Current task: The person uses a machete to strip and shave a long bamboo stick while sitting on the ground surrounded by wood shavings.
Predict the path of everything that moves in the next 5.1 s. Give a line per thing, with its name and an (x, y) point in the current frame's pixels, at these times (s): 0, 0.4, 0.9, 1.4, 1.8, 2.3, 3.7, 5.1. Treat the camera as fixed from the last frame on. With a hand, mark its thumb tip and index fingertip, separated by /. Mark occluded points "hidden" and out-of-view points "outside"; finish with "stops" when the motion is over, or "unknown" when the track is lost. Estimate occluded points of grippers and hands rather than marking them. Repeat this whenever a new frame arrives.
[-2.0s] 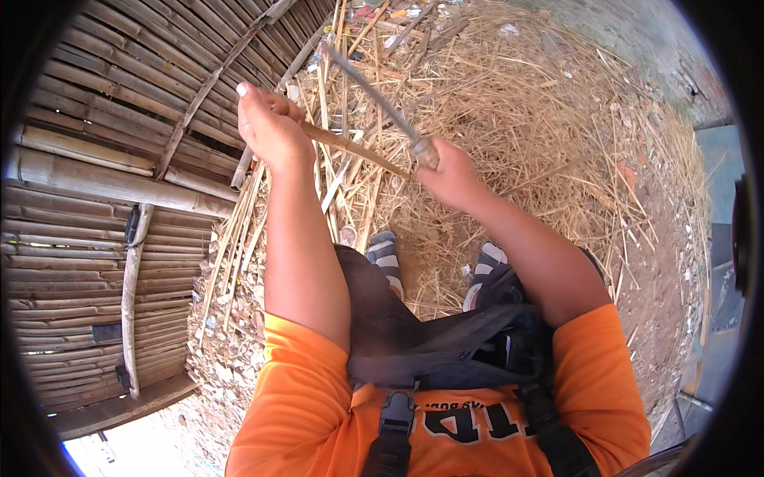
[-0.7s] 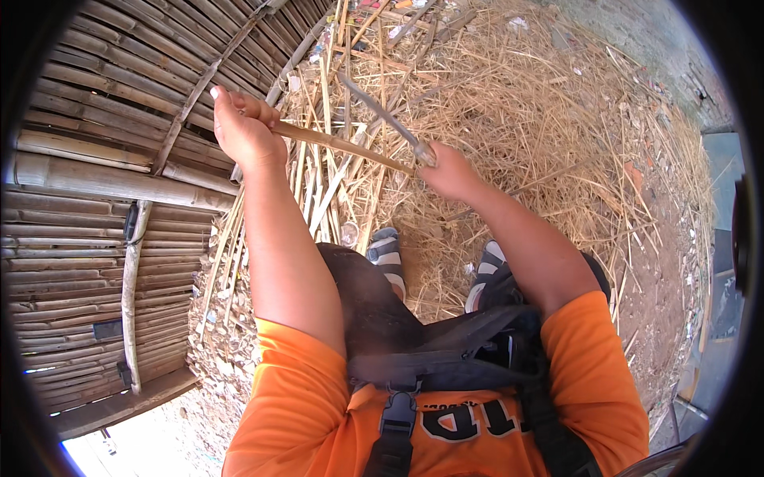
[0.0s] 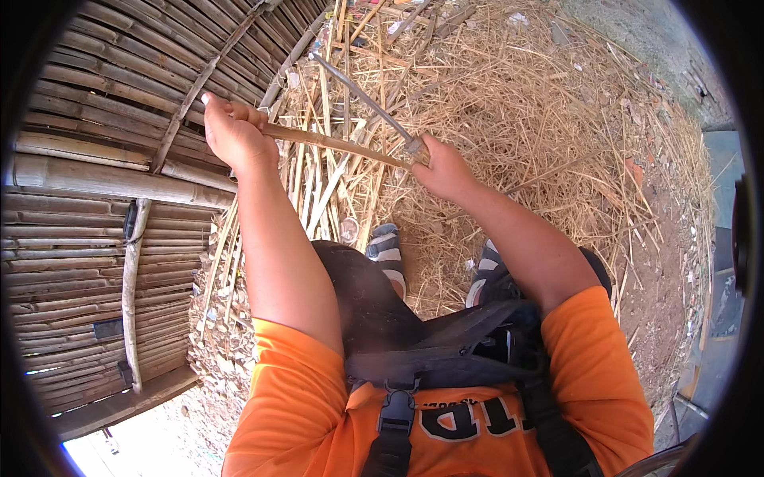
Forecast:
machete with wooden handle: (380, 111) (401, 158) (418, 169) (423, 179) (403, 119) (421, 155) (388, 159) (418, 173)
left hand: (207, 96)/(226, 109) (208, 95)/(226, 111) (208, 96)/(227, 113) (205, 103)/(222, 116) (207, 99)/(225, 116) (203, 103)/(222, 118) (211, 93)/(236, 113) (218, 83)/(246, 105)
right hand: (418, 168)/(419, 153) (432, 188)/(433, 177) (442, 204)/(447, 191) (445, 210)/(445, 197) (433, 171)/(437, 161) (448, 185)/(450, 173) (413, 200)/(415, 183) (437, 210)/(438, 197)

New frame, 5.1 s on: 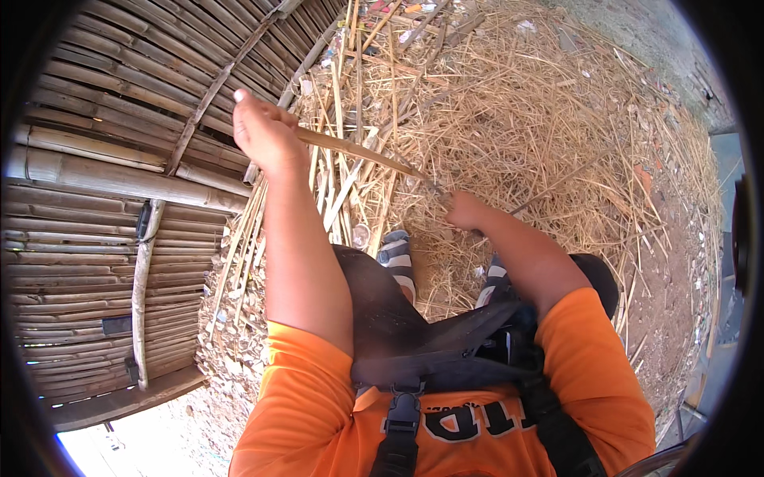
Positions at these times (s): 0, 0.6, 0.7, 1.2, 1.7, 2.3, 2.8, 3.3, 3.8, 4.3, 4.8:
machete with wooden handle: (427, 181) (401, 166) (398, 164) (434, 184) (396, 162) (382, 75) (391, 47) (581, 30) (587, 84) (588, 107) (571, 11)
long bamboo strip: (343, 145) (337, 147) (332, 147) (341, 145) (340, 143) (348, 139) (382, 101) (487, 53) (431, 67) (445, 90) (477, 48)
left hand: (236, 91)/(262, 113) (230, 100)/(251, 116) (226, 102)/(247, 117) (232, 94)/(257, 115) (238, 90)/(259, 111) (245, 91)/(300, 106) (298, 63)/(288, 32) (405, 165)/(368, 117) (295, 112)/(239, 72) (315, 105)/(304, 88) (454, 133)/(441, 121)
right hand: (446, 217)/(447, 205) (429, 206)/(431, 194) (430, 197)/(432, 189) (447, 217)/(447, 206) (421, 200)/(421, 189) (389, 158)/(392, 137) (401, 134)/(409, 122) (528, 38)/(529, 38) (553, 69)/(546, 69) (557, 88)/(552, 88) (506, 28)/(513, 30)

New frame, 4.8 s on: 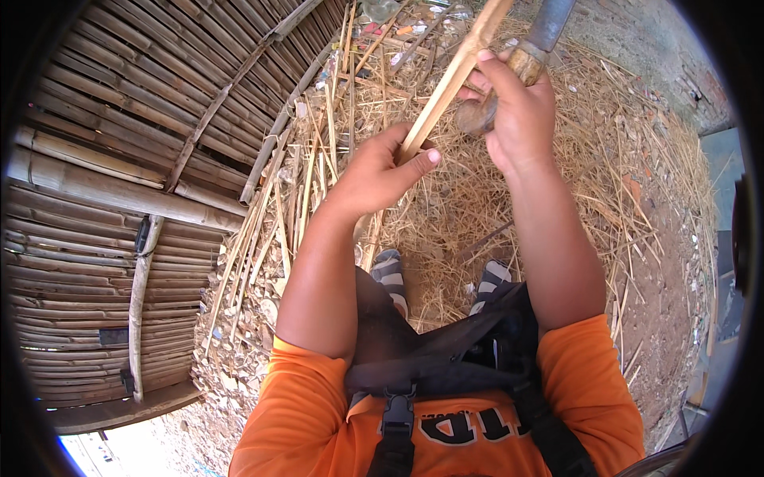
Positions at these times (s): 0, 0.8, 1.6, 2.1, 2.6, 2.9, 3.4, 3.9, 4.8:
machete with wooden handle: (544, 31) (384, 162) (384, 146) (422, 102) (426, 56) (419, 79) (398, 126) (420, 132) (388, 154)
long bamboo strip: (457, 74) (218, 157) (221, 164) (255, 156) (350, 83) (329, 67) (304, 174) (347, 160) (349, 160)
left hand: (437, 156)/(426, 144) (192, 131)/(228, 155) (178, 148)/(219, 161) (189, 144)/(232, 157) (340, 113)/(396, 132) (357, 114)/(404, 119) (153, 182)/(191, 121) (189, 140)/(251, 123) (247, 119)/(303, 132)
right hand: (482, 54)/(490, 55) (438, 205)/(442, 190) (430, 202)/(434, 186) (439, 169)/(448, 160) (428, 163)/(435, 143) (427, 174)/(435, 149) (444, 190)/(447, 160) (458, 181)/(464, 157) (421, 207)/(427, 195)

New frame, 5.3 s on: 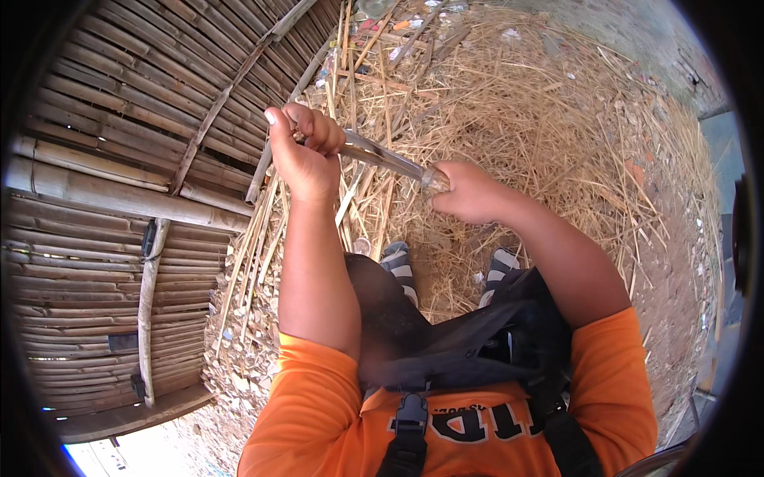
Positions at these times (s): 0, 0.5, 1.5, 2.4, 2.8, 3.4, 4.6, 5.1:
machete with wooden handle: (395, 160) (393, 158) (392, 162) (413, 151) (435, 92) (392, 157) (391, 163) (384, 136)
long bamboo strip: (361, 154) (369, 154) (369, 157) (377, 155) (375, 159) (361, 157) stops
left hand: (260, 109)/(306, 131) (272, 106)/(314, 132) (280, 108)/(316, 129) (232, 117)/(301, 135) (271, 97)/(314, 118) (254, 102)/(295, 119) (281, 106)/(315, 124) (267, 95)/(312, 115)
right hand: (434, 201)/(430, 183) (434, 202)/(435, 185) (431, 208)/(431, 194) (444, 192)/(448, 180) (449, 151)/(457, 140) (428, 203)/(431, 190) (424, 207)/(425, 192) (420, 206)/(420, 191)

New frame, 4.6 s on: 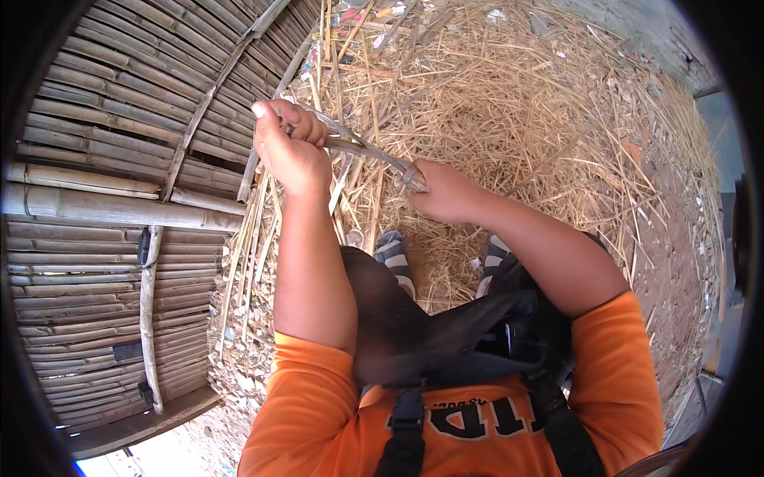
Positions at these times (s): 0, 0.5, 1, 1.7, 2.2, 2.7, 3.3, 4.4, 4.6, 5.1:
machete with wooden handle: (376, 153) (367, 125) (346, 124) (368, 125) (360, 130) (375, 167) (359, 162) (380, 95) (379, 172) (361, 95)
long bamboo strip: (346, 145) (341, 148) (334, 152) (335, 154) (332, 153) (333, 156) (324, 155) (334, 158) stops
left hand: (252, 105)/(290, 120) (235, 96)/(284, 111) (239, 100)/(281, 113) (229, 104)/(267, 113) (232, 104)/(267, 113) (224, 107)/(261, 119) (220, 112)/(255, 118) (220, 110)/(259, 121) (211, 117)/(247, 125) (221, 110)/(258, 121)
right hand: (412, 195)/(413, 180) (408, 195)/(408, 179) (398, 186)/(395, 169) (405, 190)/(406, 177) (400, 188)/(404, 175) (407, 211)/(409, 202) (406, 211)/(400, 200) (408, 174)/(405, 162) (414, 214)/(415, 207) (401, 171)/(400, 160)

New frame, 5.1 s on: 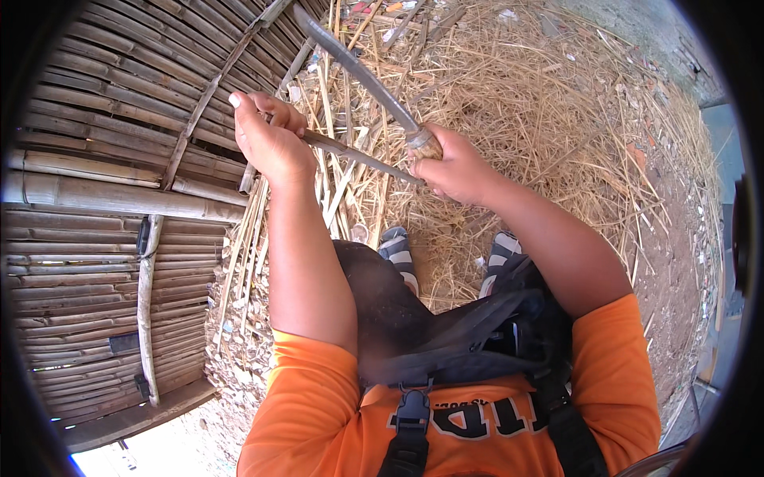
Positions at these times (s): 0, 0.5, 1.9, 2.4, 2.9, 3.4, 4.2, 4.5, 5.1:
machete with wooden handle: (372, 87) (376, 162) (376, 113) (373, 160) (374, 115) (380, 154) (377, 103) (392, 168) (383, 166)
left hand: (228, 97)/(266, 109) (223, 102)/(261, 113) (230, 94)/(269, 106) (225, 100)/(265, 113) (239, 91)/(279, 105) (237, 90)/(275, 103) (235, 98)/(280, 100) (228, 100)/(277, 102) (223, 106)/(255, 117)
right hand: (412, 166)/(410, 155) (413, 209)/(411, 198) (415, 171)/(416, 160) (410, 206)/(409, 196) (411, 186)/(407, 171) (418, 197)/(419, 191) (415, 173)/(415, 168) (429, 207)/(429, 202) (421, 206)/(417, 199)

